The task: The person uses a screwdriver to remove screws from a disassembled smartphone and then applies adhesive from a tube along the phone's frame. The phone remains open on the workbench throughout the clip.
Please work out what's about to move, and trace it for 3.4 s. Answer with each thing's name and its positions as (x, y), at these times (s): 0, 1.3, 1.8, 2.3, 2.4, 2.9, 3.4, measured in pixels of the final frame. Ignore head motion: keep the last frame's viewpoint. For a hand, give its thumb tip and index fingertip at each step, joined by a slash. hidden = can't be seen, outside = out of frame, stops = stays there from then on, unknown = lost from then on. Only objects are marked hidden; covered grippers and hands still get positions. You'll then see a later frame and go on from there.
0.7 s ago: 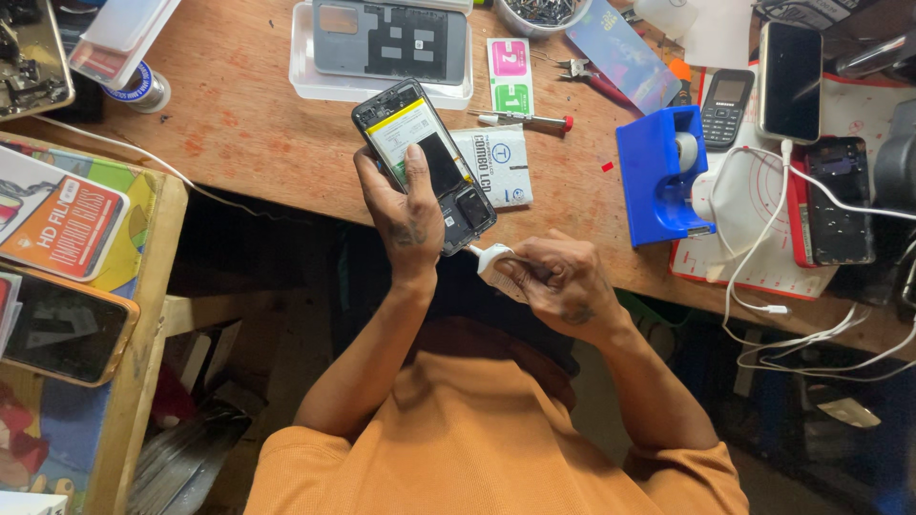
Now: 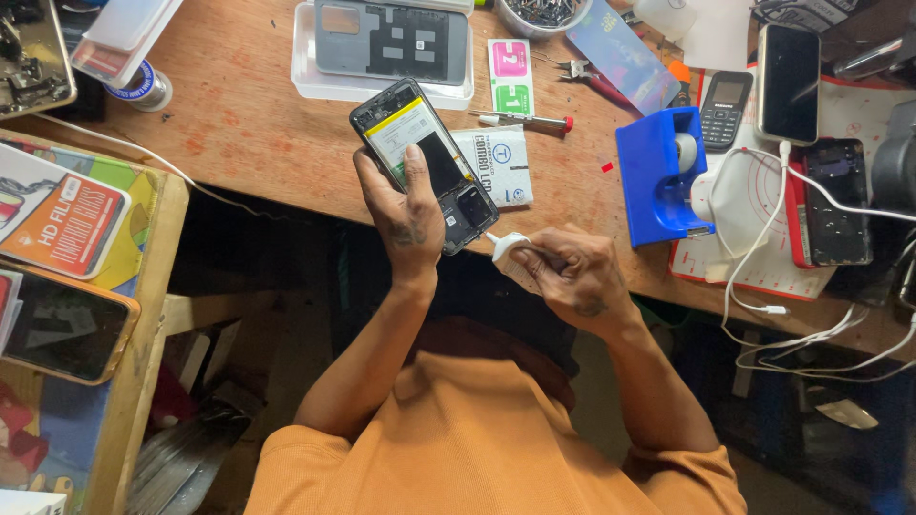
opened smartphone with exposed battery: (424, 167) (415, 164) (412, 153) (445, 161) (459, 171) (483, 223) (456, 208)
white adhesive tube: (522, 263) (496, 279) (529, 265) (549, 220) (561, 209) (557, 198) (543, 148)
left hand: (411, 149)/(401, 142) (399, 147)/(390, 143) (395, 149)/(373, 138) (411, 175)/(413, 157) (379, 193)/(406, 177) (443, 203)/(472, 190) (421, 191)/(449, 167)
right hand: (514, 254)/(517, 246) (485, 273)/(492, 265) (535, 241)/(527, 243) (573, 204)/(555, 186) (587, 191)/(569, 171) (577, 175)/(564, 172) (559, 156)/(551, 144)

